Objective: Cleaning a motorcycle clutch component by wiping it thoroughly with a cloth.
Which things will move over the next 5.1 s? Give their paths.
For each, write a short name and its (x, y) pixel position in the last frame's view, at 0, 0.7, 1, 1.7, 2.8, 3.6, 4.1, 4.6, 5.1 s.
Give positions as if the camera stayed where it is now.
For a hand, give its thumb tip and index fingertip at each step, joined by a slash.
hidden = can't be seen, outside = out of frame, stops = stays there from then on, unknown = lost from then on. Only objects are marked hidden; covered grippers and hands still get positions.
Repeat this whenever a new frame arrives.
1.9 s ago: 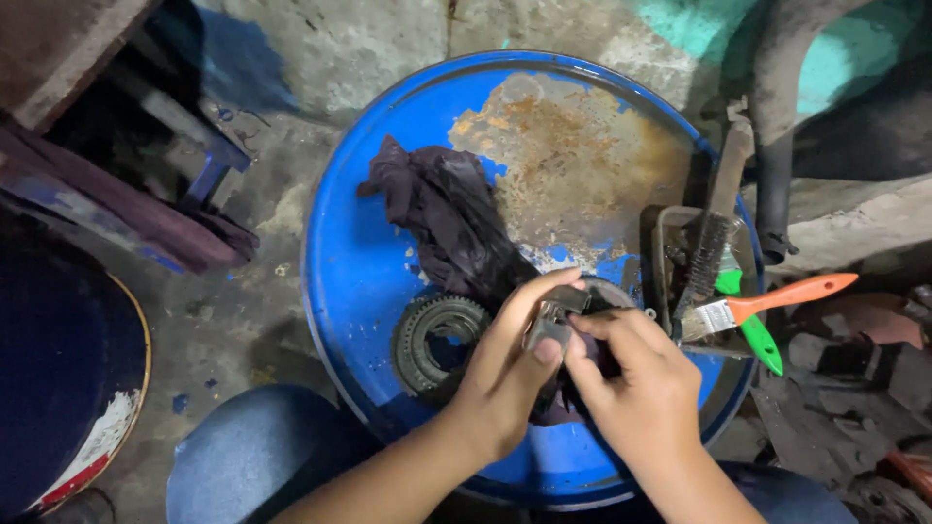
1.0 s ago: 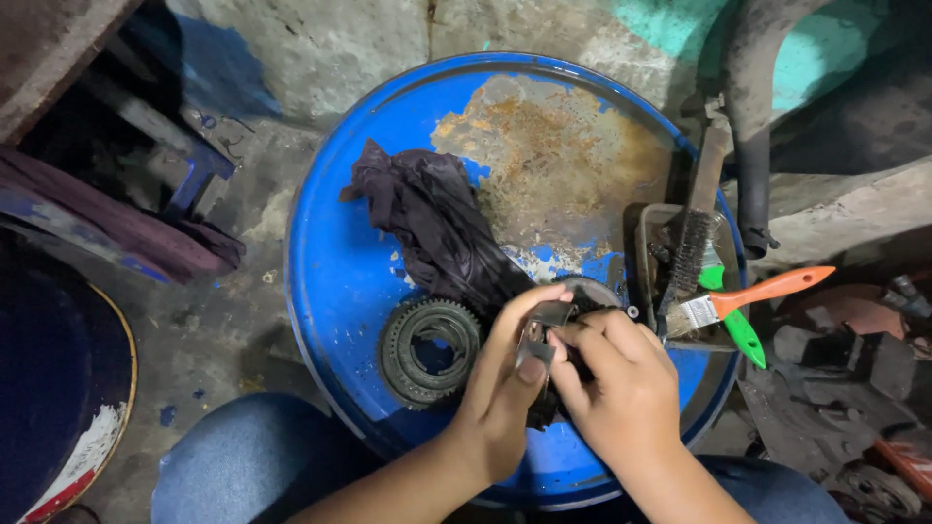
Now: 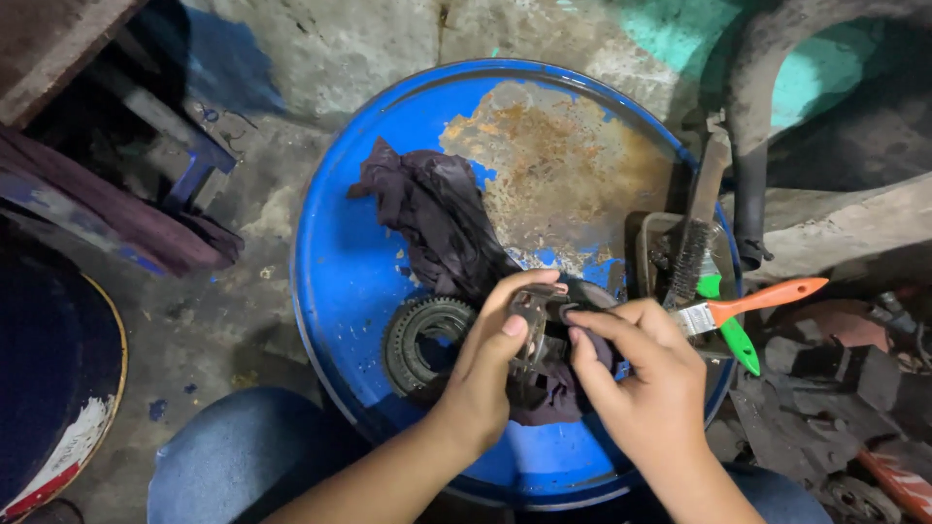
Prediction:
small dark purple rag: (556, 390) (553, 394) (556, 394) (550, 397) (545, 401) (556, 388) (536, 387) (542, 387) (547, 384)
left hand: (522, 318)/(555, 279) (522, 319)/(554, 280) (536, 319)/(560, 283) (540, 331)/(567, 282) (531, 341)/(561, 290) (509, 333)/(554, 293) (508, 331)/(556, 284) (517, 343)/(564, 293) (502, 335)/(552, 284)
right hand: (580, 331)/(573, 314) (568, 349)/(557, 331) (568, 345)/(563, 314) (562, 348)/(553, 320) (541, 366)/(542, 360) (548, 364)/(536, 354) (547, 360)/(537, 333) (552, 366)/(542, 336) (561, 359)/(550, 311)

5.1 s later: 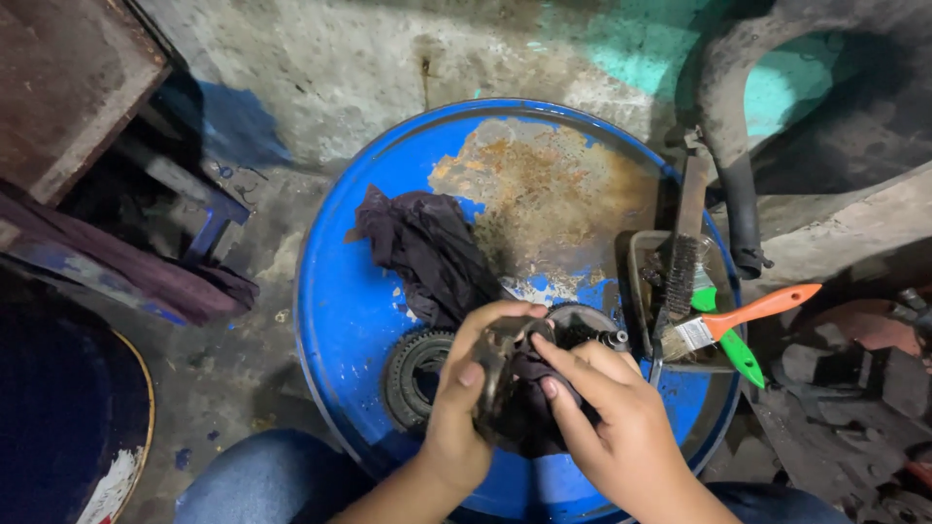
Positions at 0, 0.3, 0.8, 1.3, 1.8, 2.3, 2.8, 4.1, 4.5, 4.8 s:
perforated metal clutch basket: (505, 373) (508, 367) (520, 382) (517, 377) (521, 374) (537, 388) (531, 384) (523, 374) (526, 376) (531, 381)
small dark purple rag: (539, 410) (539, 419) (548, 417) (547, 423) (551, 414) (575, 396) (541, 436) (531, 427) (530, 433) (543, 428)
left hand: (476, 368)/(529, 313) (479, 371)/(534, 316) (496, 364)/(552, 324) (488, 359)/(542, 317) (500, 360)/(552, 321) (516, 377)/(572, 332) (517, 358)/(568, 330) (508, 338)/(560, 320) (503, 337)/(560, 322) (511, 351)/(568, 328)
right hand: (551, 385)/(537, 338) (533, 399)/(521, 374) (558, 383)/(548, 358) (530, 416)/(523, 400) (537, 398)/(536, 394) (557, 382)/(571, 381) (537, 423)/(539, 419) (539, 397)/(546, 396) (530, 412)/(535, 411) (554, 381)/(566, 380)

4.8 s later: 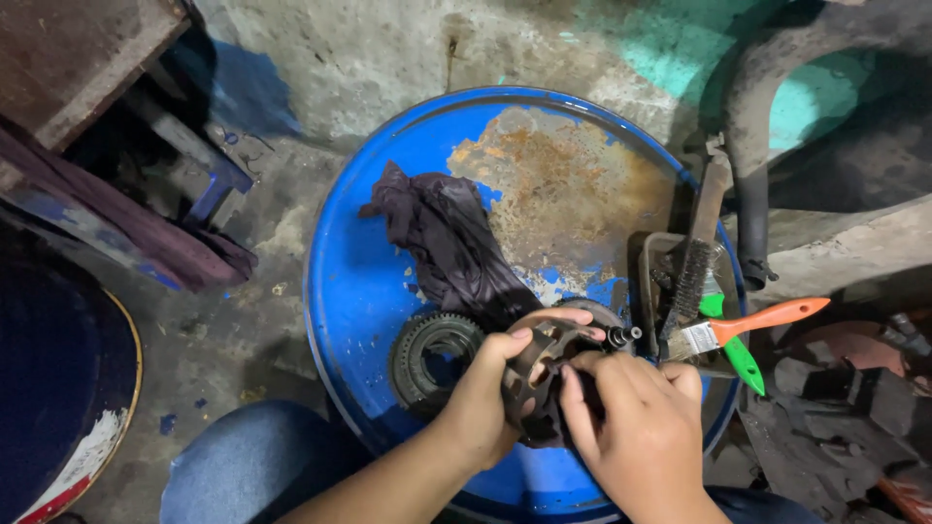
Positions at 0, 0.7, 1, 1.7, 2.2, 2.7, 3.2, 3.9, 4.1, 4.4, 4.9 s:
perforated metal clutch basket: (543, 370) (496, 331) (539, 373) (540, 374) (541, 373) (552, 377) (548, 372) (551, 379) (548, 376) stops
small dark purple rag: (552, 416) (569, 399) (575, 401) (556, 426) (548, 428) (554, 429) (560, 424) (553, 435) (562, 425) (567, 419) (567, 415)
left hand: (526, 338)/(583, 321) (465, 294)/(525, 260) (520, 335)/(574, 314) (523, 341)/(577, 330) (527, 341)/(583, 332) (543, 352)/(594, 338) (535, 352)/(586, 337) (539, 358)/(590, 340) (534, 351)/(586, 337) stops
right hand: (566, 372)/(578, 372) (631, 347)/(627, 345) (604, 364)/(603, 352) (539, 413)/(527, 396) (544, 408)/(536, 389) (569, 379)/(568, 381) (541, 404)/(546, 409) (569, 378)/(570, 378) (541, 411)/(544, 409) (551, 399)/(550, 398) (548, 396)/(546, 394)

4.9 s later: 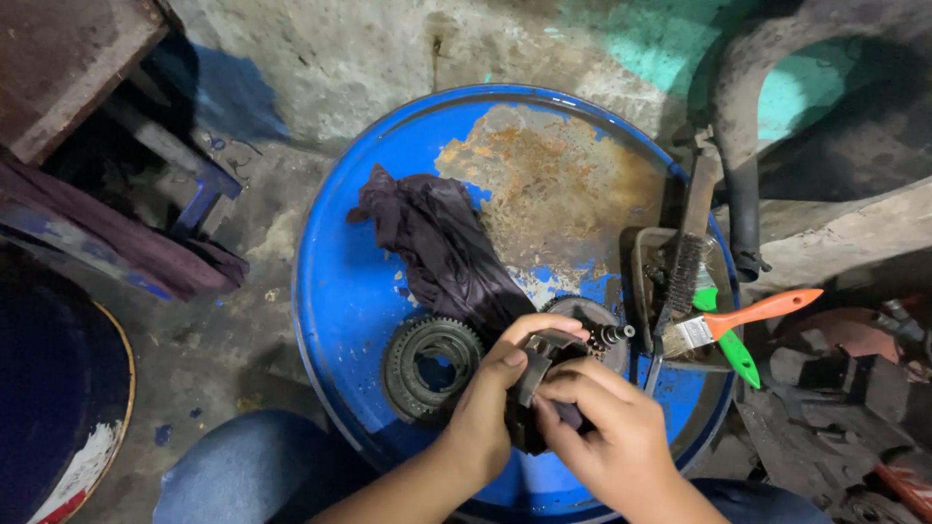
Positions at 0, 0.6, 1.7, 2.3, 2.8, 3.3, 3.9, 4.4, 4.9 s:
perforated metal clutch basket: (537, 376) (531, 382) (537, 376) (533, 374) (553, 373) (522, 357) (525, 361) (529, 376) (530, 371)
small dark purple rag: (561, 418) (580, 395) (533, 437) (530, 435) (546, 426) (581, 435) (591, 417) (554, 418) (525, 442)
left hand: (521, 353)/(575, 332) (502, 345)/(563, 320) (508, 351)/(568, 332) (502, 351)/(569, 333) (546, 362)/(575, 319) (490, 322)/(539, 290) (504, 328)/(544, 296) (508, 346)/(558, 321) (497, 341)/(552, 320)
right hand: (541, 400)/(539, 398) (627, 360)/(629, 354) (534, 415)/(528, 401) (543, 421)/(530, 400) (551, 406)/(553, 388) (634, 372)/(647, 372) (683, 363)/(700, 362) (543, 415)/(535, 374) (537, 434)/(508, 395)

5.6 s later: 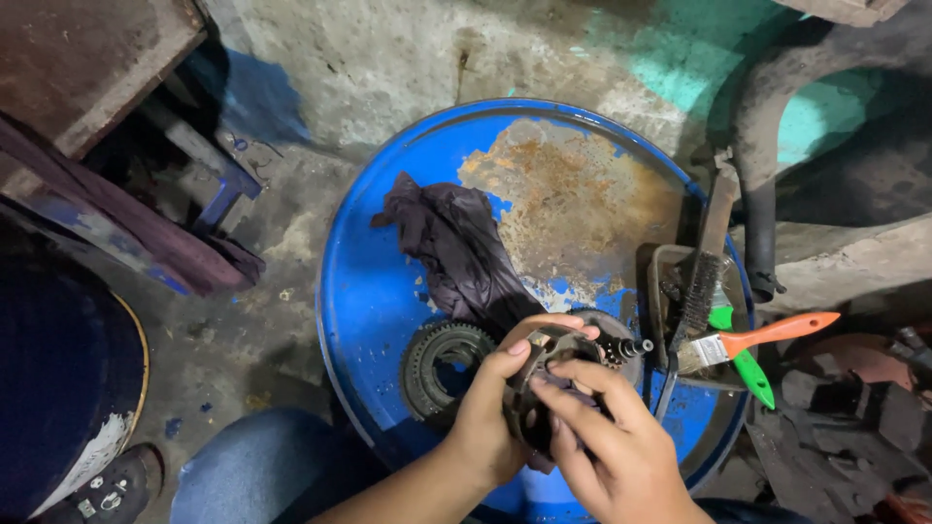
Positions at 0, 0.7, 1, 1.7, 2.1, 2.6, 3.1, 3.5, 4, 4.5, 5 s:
perforated metal clutch basket: (545, 380) (554, 381) (554, 380) (551, 384) (554, 386) (563, 390) (564, 383) (561, 386) (550, 385) stops
small dark purple rag: (559, 416) (544, 442) (542, 441) (555, 435) (563, 433) (577, 426) (577, 426) (575, 427) (549, 442) (555, 434) (557, 438)
left hand: (524, 347)/(572, 332) (538, 359)/(585, 341) (540, 360)/(587, 341) (541, 360)/(585, 341) (548, 363)/(591, 342) (553, 373)/(592, 348) (553, 369)/(594, 347) (553, 366)/(596, 351) (542, 353)/(586, 344) (548, 359)/(590, 345) (539, 351)/(584, 340)
right hand: (563, 420)/(536, 387) (554, 429)/(542, 412) (556, 421)/(545, 405) (567, 395)/(559, 380) (570, 396)/(571, 385) (569, 392)/(572, 387) (562, 409)/(562, 405) (564, 398)/(562, 398) (556, 429)/(548, 411) (574, 396)/(575, 377) (571, 396)/(571, 381)

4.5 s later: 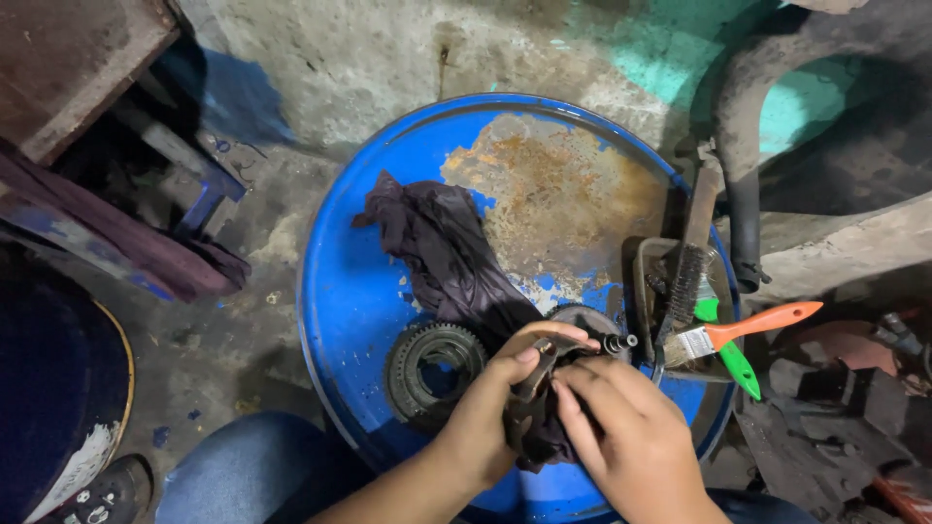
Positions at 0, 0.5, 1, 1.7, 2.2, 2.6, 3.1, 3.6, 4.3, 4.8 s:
perforated metal clutch basket: (537, 380) (535, 384) (543, 380) (540, 376) (544, 372) (534, 368) (533, 366) (524, 364) (518, 345) (546, 352)
small dark purple rag: (543, 434) (545, 438) (537, 447) (552, 433) (535, 443) (536, 440) (536, 440) (567, 424) (568, 423) (545, 435)
left hand: (534, 358)/(577, 343) (526, 351)/(571, 339) (543, 357)/(584, 343) (534, 349)/(578, 337) (535, 348)/(573, 329) (519, 343)/(555, 314) (523, 341)/(561, 319) (498, 318)/(546, 307) (460, 288)/(546, 274) (509, 302)/(573, 285)
right hand: (562, 395)/(563, 376) (559, 395)/(559, 380) (540, 433)/(540, 432) (574, 397)/(569, 381) (553, 429)/(541, 395) (543, 420)/(523, 392) (550, 411)/(529, 390) (593, 379)/(571, 355) (595, 382)/(594, 355) (556, 410)/(551, 383)

